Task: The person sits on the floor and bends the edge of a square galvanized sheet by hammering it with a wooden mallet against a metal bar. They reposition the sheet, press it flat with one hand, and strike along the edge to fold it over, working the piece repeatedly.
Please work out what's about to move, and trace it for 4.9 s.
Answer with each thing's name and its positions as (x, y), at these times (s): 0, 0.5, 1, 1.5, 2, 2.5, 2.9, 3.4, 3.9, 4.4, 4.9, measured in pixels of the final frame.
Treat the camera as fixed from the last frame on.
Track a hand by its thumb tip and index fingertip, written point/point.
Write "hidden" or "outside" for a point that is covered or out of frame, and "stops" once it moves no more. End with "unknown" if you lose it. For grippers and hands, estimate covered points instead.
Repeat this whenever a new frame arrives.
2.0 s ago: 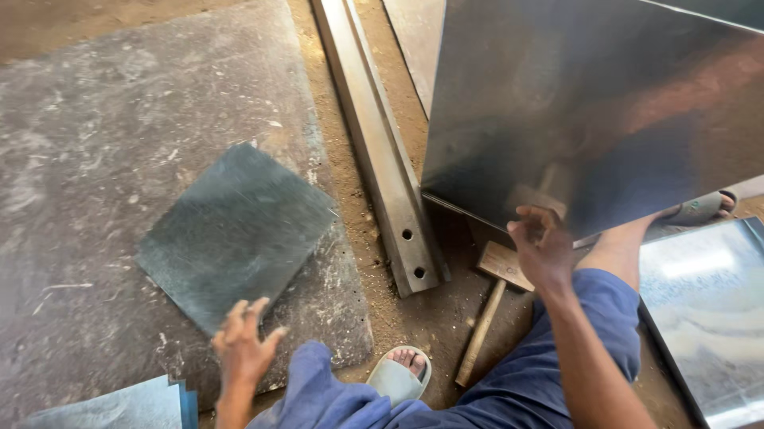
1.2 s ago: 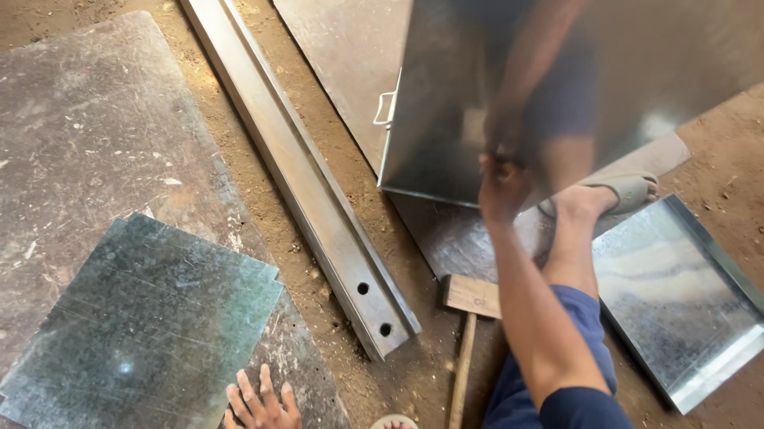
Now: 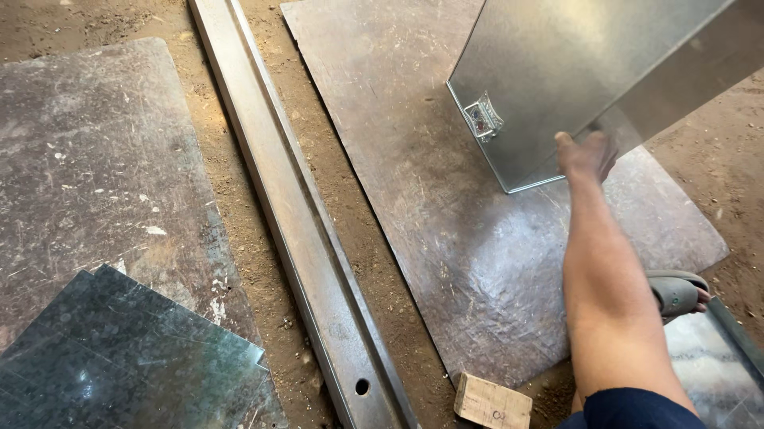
square galvanized sheet with notched corners: (119, 381) (119, 381) (242, 303) (210, 269) (334, 293) (351, 271) (334, 288) (326, 328) (302, 312) (285, 304) (282, 293)
wooden mallet: (492, 405) (492, 405) (492, 405) (492, 405) (492, 405) (492, 405) (492, 405) (492, 405) (492, 405) (492, 405) (466, 373)
large sheet-metal box with handle: (585, 72) (525, 308) stops
left hand: (272, 402)/(251, 377) outside outside (187, 362)/(185, 364) (355, 386)/(358, 368) (419, 345)/(396, 294) (346, 401)/(345, 361) (332, 428)/(350, 397) (349, 411)/(348, 376) (376, 381)/(396, 362) (376, 368)/(389, 353)
right hand: (554, 131)/(579, 139) outside (341, 419)/(346, 421) (360, 410)/(364, 410) (354, 400)/(357, 398) (452, 362)/(448, 359) (429, 371)/(429, 359) (423, 370)/(422, 373) (401, 348)/(402, 349) (453, 355)/(455, 354) (448, 372)/(448, 377)

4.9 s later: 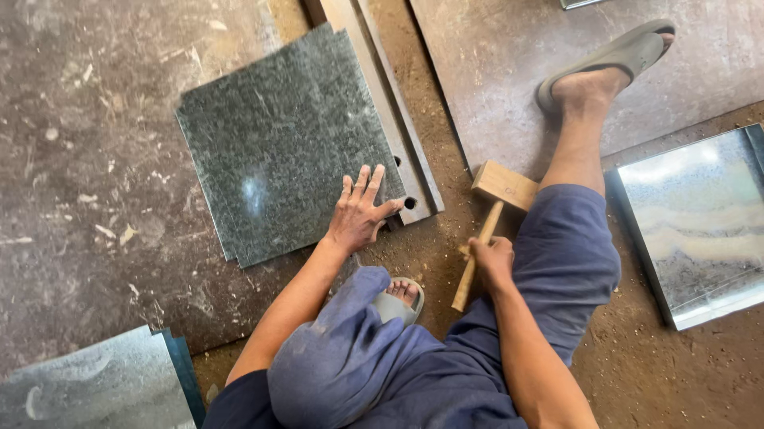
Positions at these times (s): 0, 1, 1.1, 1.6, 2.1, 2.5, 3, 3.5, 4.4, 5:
square galvanized sheet with notched corners: (289, 145) (290, 128) (287, 128) (289, 131) (284, 135) (278, 141) (283, 160) stops
wooden mallet: (494, 214) (518, 158) (416, 144) (532, 103) (467, 172) (436, 119) (419, 123) outside (422, 47) outside
left hand: (385, 218)/(400, 201) (378, 199)/(394, 187) (378, 198)/(393, 186) (376, 200)/(390, 189) (367, 212)/(384, 199) (370, 211)/(380, 194) (383, 129)/(315, 84) (389, 133)/(321, 85) (386, 137)/(325, 85) (385, 139)/(329, 86)
right hand: (469, 233)/(469, 241) (469, 224)/(465, 236) (440, 220)/(450, 233) (471, 202)/(463, 215) (466, 247)/(460, 263) (416, 188)/(421, 203) (397, 196)/(404, 204) (438, 99)/(432, 129) (428, 157)/(432, 186) (428, 113)/(416, 146)

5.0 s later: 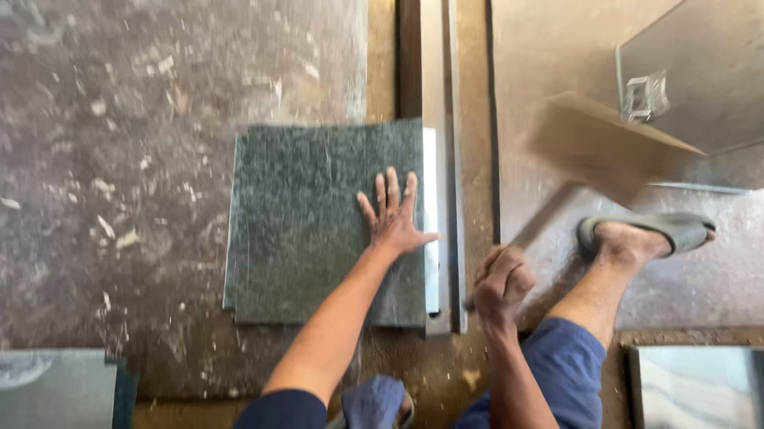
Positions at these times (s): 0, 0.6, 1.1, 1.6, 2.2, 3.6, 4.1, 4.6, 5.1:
square galvanized sheet with notched corners: (332, 224) (331, 226) (326, 221) (323, 215) (318, 213) (313, 228) (315, 234) (316, 238) (315, 242)
wooden mallet: (597, 164) (539, 135) (610, 222) (568, 273) (484, 310) (601, 266) (523, 200) (442, 176) (578, 225)
left hand: (439, 239)/(406, 173) (435, 242)/(409, 176) (404, 258)/(404, 179) (395, 257)/(398, 179) (391, 261)/(395, 179) (374, 268)/(384, 195) (369, 275)/(384, 204) (369, 279)/(384, 207) (391, 225)/(374, 191)
right hand: (498, 246)/(475, 268) (486, 223)/(467, 244) (486, 281)/(473, 294) (464, 337)/(453, 355) (442, 388)/(433, 401) (491, 300)/(469, 310) (467, 267)/(455, 281) (446, 237)/(434, 259) (510, 294)/(483, 302)

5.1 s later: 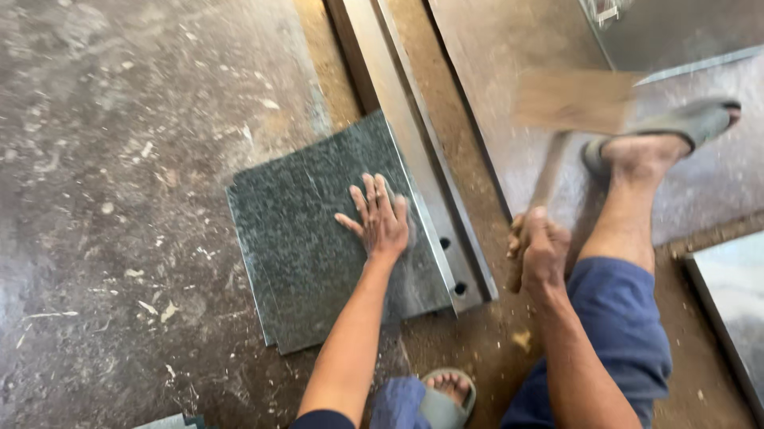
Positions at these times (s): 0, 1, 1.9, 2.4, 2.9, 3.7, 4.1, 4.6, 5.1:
wooden mallet: (568, 119) (514, 265) (519, 241) (510, 192) (558, 147) (495, 108) (449, 126) (451, 74) (400, 100)
left hand: (401, 194)/(375, 170) (393, 201)/(375, 176) (397, 199)/(381, 172) (397, 199)/(379, 175) (395, 199)/(376, 175) (391, 198)/(372, 173) (426, 188)/(378, 166) (432, 199)/(381, 163) (431, 201)/(379, 164)
right hand: (529, 210)/(507, 227) (517, 337)/(509, 357) (531, 311)/(522, 337) (531, 269)/(523, 294) (524, 216)/(510, 240) (487, 173)/(479, 189) (476, 210)/(482, 239) (462, 189)/(471, 220) (443, 176)/(454, 208)

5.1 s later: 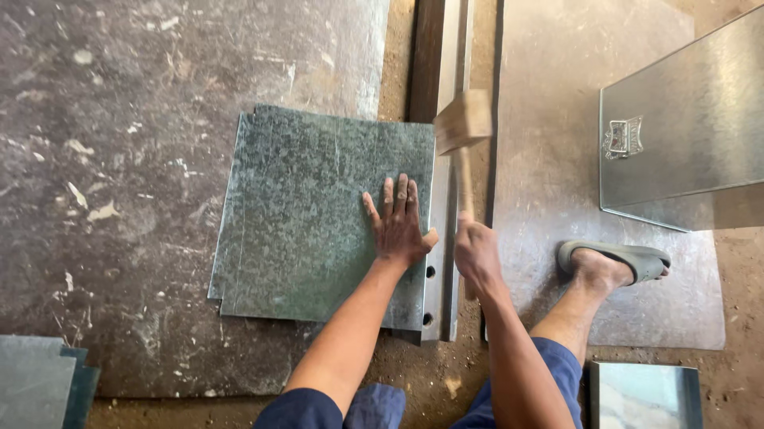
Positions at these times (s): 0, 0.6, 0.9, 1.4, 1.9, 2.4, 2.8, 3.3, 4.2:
wooden mallet: (462, 141) (470, 172) (473, 191) (447, 247) (463, 275) (475, 329) (437, 331) (465, 323) (480, 241)
left hand: (435, 234)/(408, 181) (435, 231)/(409, 181) (412, 208)/(410, 180) (407, 204)/(407, 177) (406, 201)/(406, 175) (405, 202)/(405, 178) (406, 200)/(406, 176) (419, 206)/(414, 174) (417, 210)/(413, 178)
right hand: (464, 222)/(458, 252) (468, 261)/(464, 291) (465, 280)/(458, 308) (454, 326)/(452, 346) (451, 358)/(450, 372) (456, 391)/(448, 398) (457, 409)/(448, 405) (462, 387)/(449, 410) (483, 296)/(468, 308)

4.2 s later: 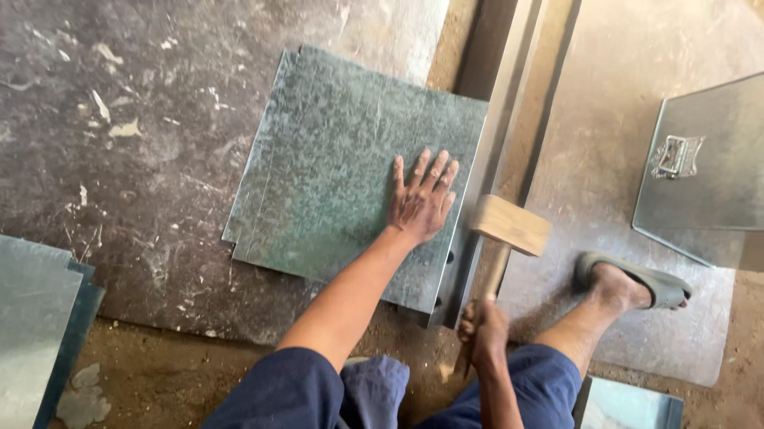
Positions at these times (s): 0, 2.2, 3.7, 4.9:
square galvanized sheet with notched corners: (358, 179) (413, 193) (362, 185) (397, 196)
wooden mallet: (506, 241) hidden (521, 279) (527, 286)
left hand: (451, 196)/(454, 162) (316, 196)/(290, 173) (265, 154)/(250, 142) (380, 298)/(400, 246)
right hand: (496, 296)/(479, 304) (402, 245)/(401, 251) (411, 298)/(412, 302) (459, 312)/(474, 319)

